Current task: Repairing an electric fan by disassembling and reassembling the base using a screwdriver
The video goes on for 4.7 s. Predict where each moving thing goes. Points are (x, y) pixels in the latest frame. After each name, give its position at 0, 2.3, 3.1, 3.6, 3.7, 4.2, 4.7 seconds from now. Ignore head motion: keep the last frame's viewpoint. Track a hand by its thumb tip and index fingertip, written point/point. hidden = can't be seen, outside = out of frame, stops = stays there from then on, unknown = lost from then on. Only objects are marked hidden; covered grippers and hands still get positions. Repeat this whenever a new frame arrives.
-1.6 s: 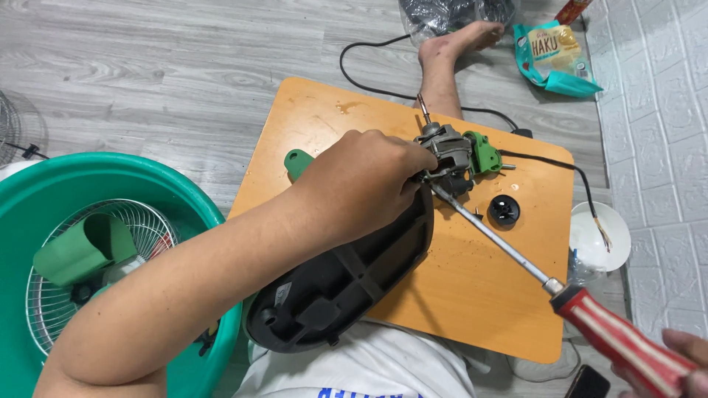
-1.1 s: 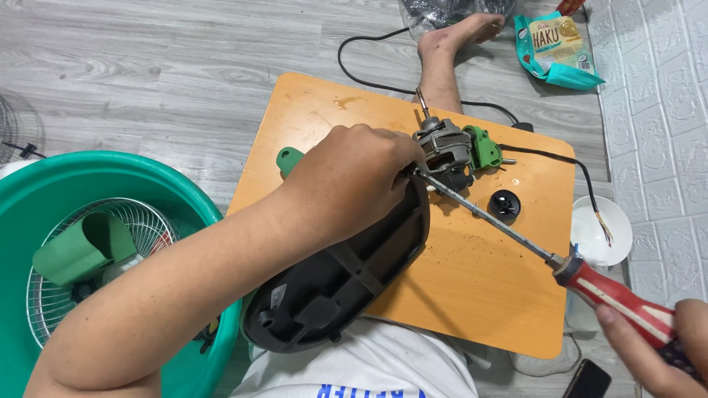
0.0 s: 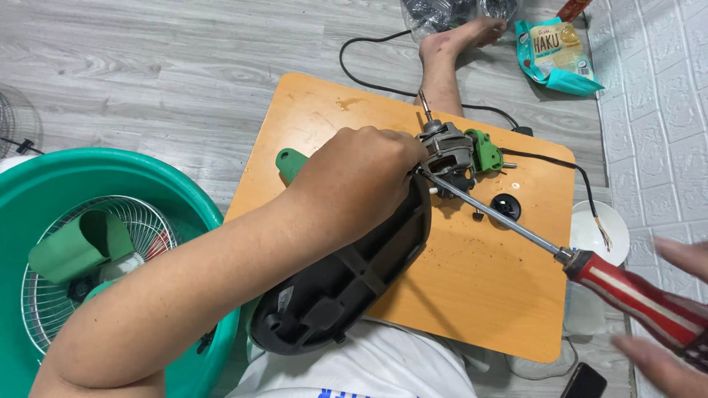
red flag-pattern screwdriver: (579, 265) (590, 234) (575, 242) (573, 224) (579, 234) (580, 239) (585, 242)
left hand: (398, 173)/(405, 175) (404, 172)/(397, 170) (391, 169)/(396, 170) (389, 157)/(388, 164) (389, 158)/(388, 163) (394, 160)/(408, 152) (396, 163)/(397, 167)
right hand: (623, 337)/(663, 237) (637, 286)/(656, 241) (625, 294)/(577, 258) (665, 249)/(638, 199) (664, 264)/(679, 220) (643, 298)/(640, 267) (638, 311)/(611, 289)

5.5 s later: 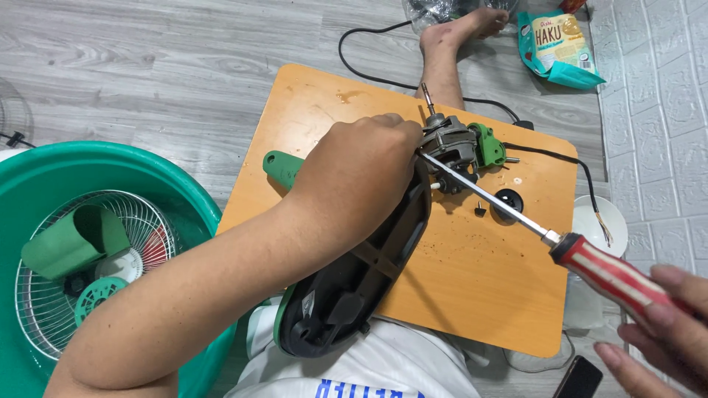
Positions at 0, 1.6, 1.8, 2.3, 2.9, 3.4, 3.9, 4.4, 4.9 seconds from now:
red flag-pattern screwdriver: (565, 248) (559, 241) (556, 232) (557, 188) (534, 230) (521, 247) (537, 216) (542, 219) (543, 224)
left hand: (401, 151)/(395, 159) (394, 154)/(393, 156) (392, 154)/(394, 156) (384, 146)/(384, 151) (387, 150)/(389, 136) (388, 156)/(391, 144) (386, 157)/(403, 129) (384, 158)/(391, 141) (386, 155)/(388, 143)
right hand: (623, 361)/(632, 319) (623, 320)/(606, 310) (624, 295)/(607, 287) (651, 208)/(669, 182) (612, 333)/(621, 314) (580, 357)/(606, 311) (604, 282)/(634, 249) (621, 295)/(641, 265) (604, 310)/(624, 312)

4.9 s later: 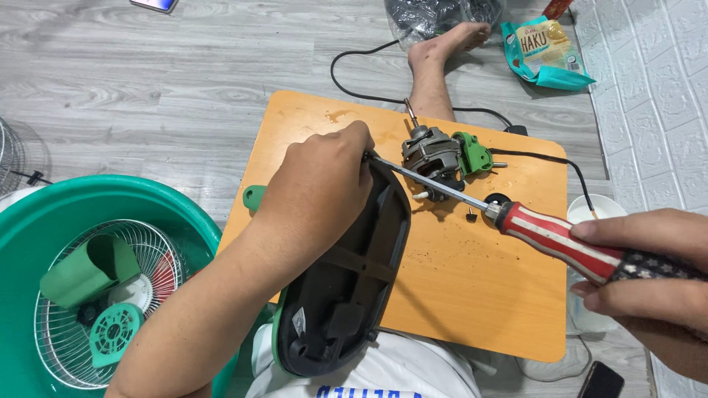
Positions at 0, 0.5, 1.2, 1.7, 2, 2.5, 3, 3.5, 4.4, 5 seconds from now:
red flag-pattern screwdriver: (515, 219) (524, 187) (514, 199) (521, 191) (514, 205) (536, 182) (512, 207) (514, 192) (517, 190) (519, 190)
left hand: (356, 166)/(358, 155) (351, 162)/(359, 148) (357, 163)/(362, 144) (361, 158)/(353, 157) (362, 165)/(356, 160) (358, 162)/(355, 158) (362, 161)/(353, 157) (357, 165)/(358, 158) (354, 172)/(365, 136) (356, 167)/(361, 140)
right hand: (583, 300)/(598, 299) (622, 219)/(646, 184) (570, 252)/(582, 218) (577, 248)/(595, 192) (588, 267)/(564, 246) (594, 197)/(592, 177) (573, 278)/(575, 261) (582, 246)/(574, 222) (575, 233)/(547, 196) (566, 216)/(561, 194)

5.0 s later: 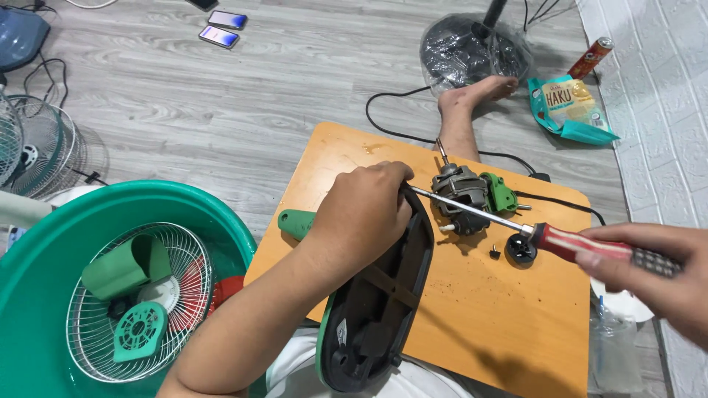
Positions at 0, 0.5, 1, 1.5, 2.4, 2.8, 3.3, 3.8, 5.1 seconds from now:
red flag-pattern screwdriver: (541, 235) (534, 242) (574, 228) (633, 327) (580, 327) (552, 302) (544, 293) (561, 289) (566, 339)
green fan base with black underside: (376, 282) (377, 282) (379, 286) (389, 287) (395, 295) (394, 296) (389, 296) (392, 297) (390, 288)
left hand: (395, 199)/(400, 177) (400, 193)/(400, 183) (406, 199)/(408, 195) (419, 203)/(424, 189) (416, 215)/(420, 201) (413, 214)/(415, 199) (409, 216)/(415, 201) (412, 219)/(428, 183) (391, 261)/(400, 194)
right hand: (587, 263)/(582, 243) (591, 293)/(580, 270) (629, 228)/(607, 211) outside/(678, 345) (654, 385)/(685, 377) (631, 346)/(686, 361) (618, 341)/(679, 353) (647, 377)/outside (634, 375)/(647, 369)

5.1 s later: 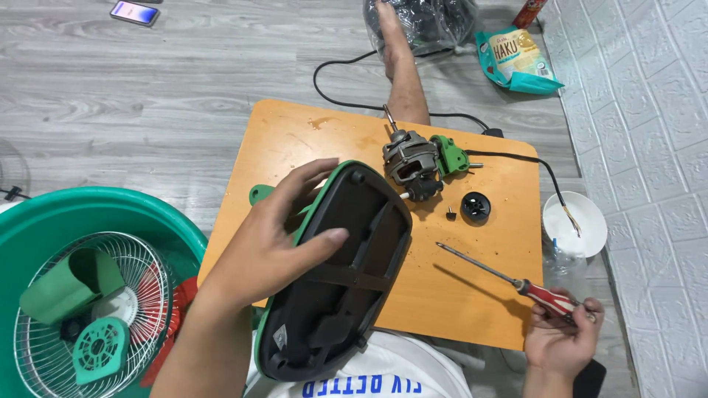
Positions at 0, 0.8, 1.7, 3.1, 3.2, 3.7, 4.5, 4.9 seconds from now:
red flag-pattern screwdriver: (522, 286) (481, 256) stops
green fan base with black underside: (334, 270) (329, 251) (335, 304) (297, 227) (295, 227) (283, 216) (288, 208) (285, 204)
small black rubber foot with screw: (450, 214) (450, 214) (450, 214) (450, 214) (450, 214) hidden hidden (419, 266)
left hand: (333, 242)/(337, 168) (285, 340)/(279, 288) (255, 368)/(284, 347) (232, 261)/(214, 224) (232, 246)/(213, 224) (207, 229)/(199, 215) (239, 271)/(223, 241) (291, 309)/(271, 319)
right hand: (581, 312)/(592, 305) (492, 302)/(500, 310) (392, 300)/(389, 279) (373, 231)/(368, 178) (376, 223)/(377, 179) (466, 225)/(460, 205) (470, 219)/(467, 206) (422, 279)/(421, 268)

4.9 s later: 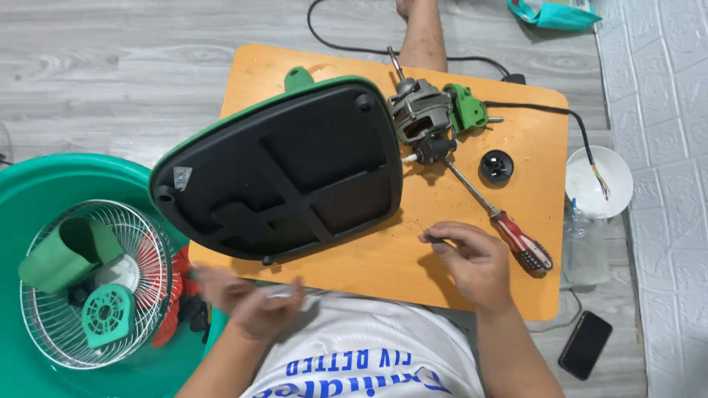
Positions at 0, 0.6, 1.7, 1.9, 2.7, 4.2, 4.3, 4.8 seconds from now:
green fan base with black underside: (281, 170) (292, 178) (303, 180) (315, 179) (348, 175) (349, 165) (342, 169) (322, 170)
small black rubber foot with screw: (433, 238) (406, 238) (401, 233) (401, 230) hidden hidden hidden hidden
left hand: (296, 281)/(276, 293) (390, 275)/(395, 249) (388, 278)/(395, 253) (387, 276)/(395, 251) (391, 237)/(396, 223) (394, 241)/(398, 229) (393, 239)/(396, 227) (392, 235)/(395, 220)
right hand: (434, 247)/(434, 236) (403, 247)/(407, 236) (400, 240)/(410, 230) (401, 238)/(409, 232) (417, 239)/(420, 229) (412, 273)/(412, 245) (383, 304)/(374, 280) (507, 265)/(530, 238)

